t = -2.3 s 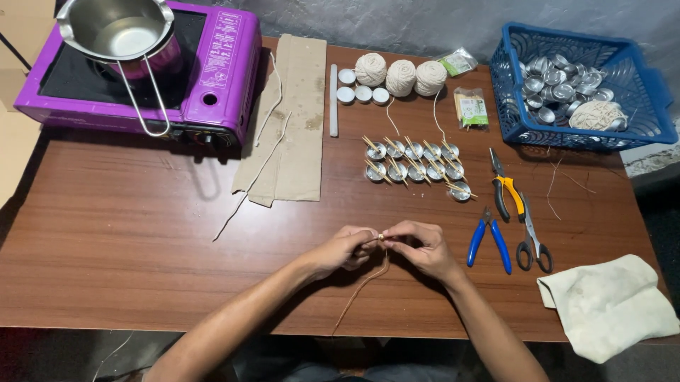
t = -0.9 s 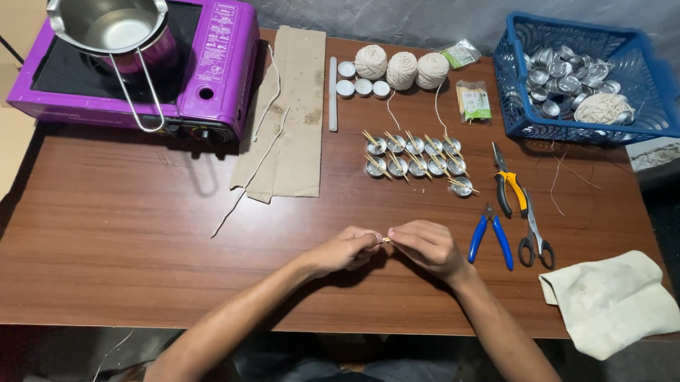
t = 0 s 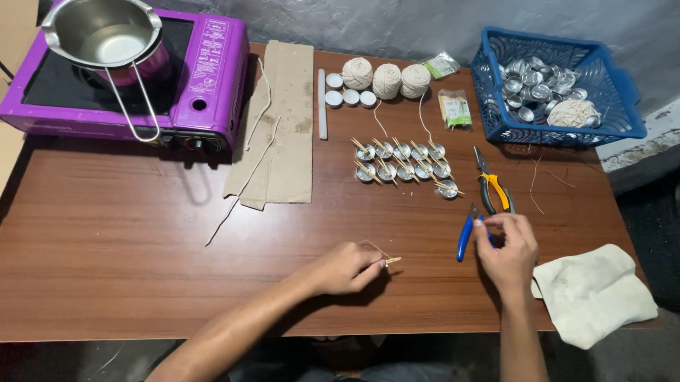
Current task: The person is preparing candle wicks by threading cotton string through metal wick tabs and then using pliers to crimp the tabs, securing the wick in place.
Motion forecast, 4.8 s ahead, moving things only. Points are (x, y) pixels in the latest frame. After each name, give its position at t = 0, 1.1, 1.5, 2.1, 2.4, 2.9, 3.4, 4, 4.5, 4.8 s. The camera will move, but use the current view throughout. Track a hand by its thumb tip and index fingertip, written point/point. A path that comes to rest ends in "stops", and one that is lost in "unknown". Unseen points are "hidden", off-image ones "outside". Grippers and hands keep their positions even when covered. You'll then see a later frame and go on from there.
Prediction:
toothpick wick holder with wick: (390, 261) (392, 268) (393, 264) (392, 255) (393, 254) (394, 255) (394, 254) (394, 250) stops
long thin copper wire: (372, 245) (362, 240) (358, 239) (345, 235) (343, 232) (343, 235) (344, 236) (351, 230) (352, 217) (352, 218)
blue-handled wire cutters: (474, 228) (474, 232) (466, 230) (428, 242) (418, 248) stops
left hand: (385, 265)/(370, 274) (388, 273)/(377, 276) (386, 269)/(376, 273) (382, 258)/(369, 269) (384, 257)/(370, 268) (386, 259)/(373, 268) (385, 256)/(374, 266) (386, 253)/(374, 264) (387, 247)/(375, 261) (389, 248)/(376, 262)
right hand: (478, 220)/(485, 224) (460, 246)/(489, 232) (470, 251)/(477, 244) (425, 251)/(437, 249) (416, 253)/(431, 253) (415, 255)/(429, 255) (421, 255)/(433, 257) stops

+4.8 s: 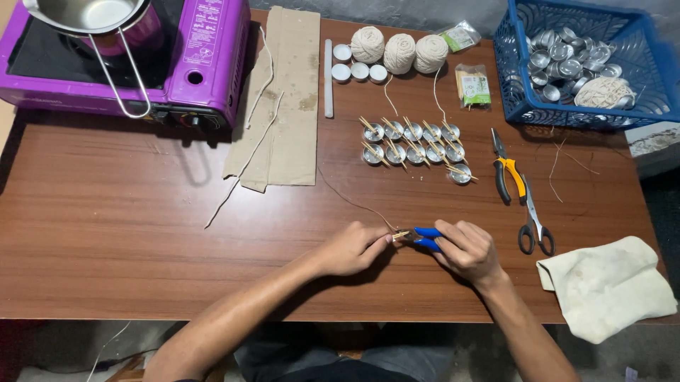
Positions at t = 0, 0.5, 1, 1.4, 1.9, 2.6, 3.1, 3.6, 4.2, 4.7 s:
toothpick wick holder with wick: (397, 236) (400, 240) (399, 240) (398, 239) (398, 238) (399, 239) (398, 241) (386, 220) (394, 236) (397, 247)
long thin copper wire: (354, 204) (355, 207) (354, 206) (354, 206) (356, 205) (370, 199) (359, 202) (358, 203) (358, 203) (359, 208)
blue-handled wire cutters: (426, 238) (424, 235) (424, 236) (422, 238) (424, 240) (423, 236) (428, 234) (449, 219) (465, 221) (465, 221)
left hand: (392, 237)/(378, 251) (390, 241)/(377, 253) (388, 241)/(377, 253) (389, 241)/(376, 253) (389, 242)/(377, 253) (389, 242)/(378, 253) (388, 240)/(375, 255) (379, 226)/(368, 238) (383, 243)/(378, 243) (383, 252)/(377, 254)
right hand: (426, 239)/(441, 243) (420, 236)/(434, 239) (421, 237)/(435, 240) (427, 238)/(441, 244) (428, 240)/(443, 247) (428, 232)/(440, 244) (433, 233)/(442, 237) (446, 230)/(457, 222) (405, 227)/(405, 211) (389, 216)/(390, 210)

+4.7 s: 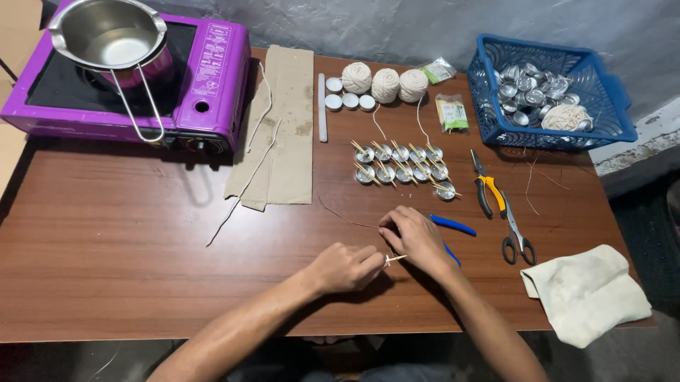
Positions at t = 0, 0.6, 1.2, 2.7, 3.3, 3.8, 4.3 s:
toothpick wick holder with wick: (392, 259) (392, 259) (391, 254) (377, 240) stops
long thin copper wire: (356, 224) (443, 201) (517, 182) (507, 184) stops
left hand: (380, 264)/(374, 266) (380, 266)/(372, 269) (377, 259)/(369, 263) (375, 238)/(362, 255) (374, 238)/(359, 248) stops
right hand: (383, 232)/(384, 226) (402, 210)/(403, 209) (535, 197)/(537, 194) (381, 238)/(380, 236) stops

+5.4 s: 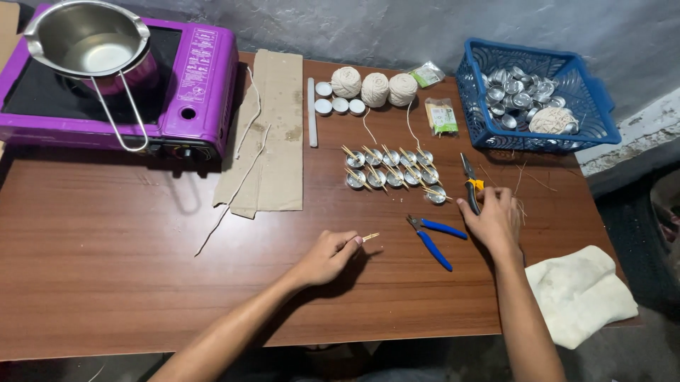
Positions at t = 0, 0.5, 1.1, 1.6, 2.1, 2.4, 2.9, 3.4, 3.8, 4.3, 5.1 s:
yellow and black needle-nose pliers: (475, 185) (504, 198) (400, 274) (388, 276) (388, 274) (388, 274) (392, 276) (392, 273) (392, 269) (389, 270) (406, 261)
right hand: (461, 203)/(481, 201) (507, 215)/(499, 222) (413, 285)/(384, 280) (400, 288)/(368, 294) (399, 287)/(368, 296) (397, 287)/(383, 303) (397, 282)/(387, 274) (389, 292)/(387, 290) (394, 288)/(377, 278) (392, 295)/(377, 281) (417, 289)/(390, 264)

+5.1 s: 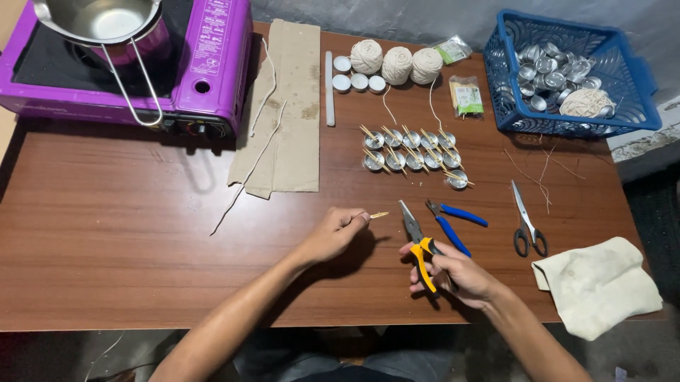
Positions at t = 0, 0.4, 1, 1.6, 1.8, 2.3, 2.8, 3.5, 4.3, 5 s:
toothpick wick holder with wick: (376, 215) (375, 220) (378, 221) (382, 226) (384, 225) (384, 227) (384, 228) (385, 229) stops
yellow and black needle-nose pliers: (421, 246) (451, 219) (430, 218) (425, 223) (425, 224) (424, 224) (425, 225) stops
left hand: (366, 217)/(352, 235) (366, 221)/(350, 238) (368, 223)/(351, 239) (375, 226)/(363, 246) (376, 226)/(364, 246) (377, 227)/(366, 247) (375, 227)/(360, 244) (376, 229)/(361, 243) (376, 229)/(359, 245) (375, 229)/(356, 247)
right hand: (432, 275)/(404, 248) (448, 243)/(428, 215) (436, 225)/(422, 202) (432, 230)/(417, 206) (431, 229)/(417, 207) (430, 230)/(417, 208) (430, 229)/(420, 210) (432, 230)/(423, 213) (433, 228)/(425, 205) (430, 229)/(422, 213)

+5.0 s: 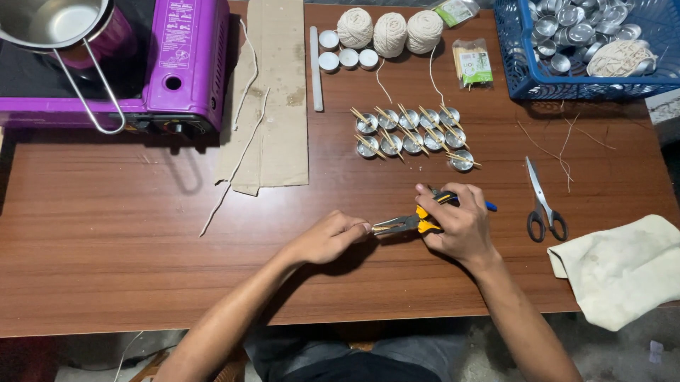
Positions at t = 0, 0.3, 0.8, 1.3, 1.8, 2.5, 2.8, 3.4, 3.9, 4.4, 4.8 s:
left hand: (366, 223)/(346, 244) (367, 226)/(347, 244) (371, 229)/(353, 244) (373, 228)/(366, 241) (373, 228)/(364, 241) (376, 228)/(369, 242) (378, 230)/(369, 245) stops

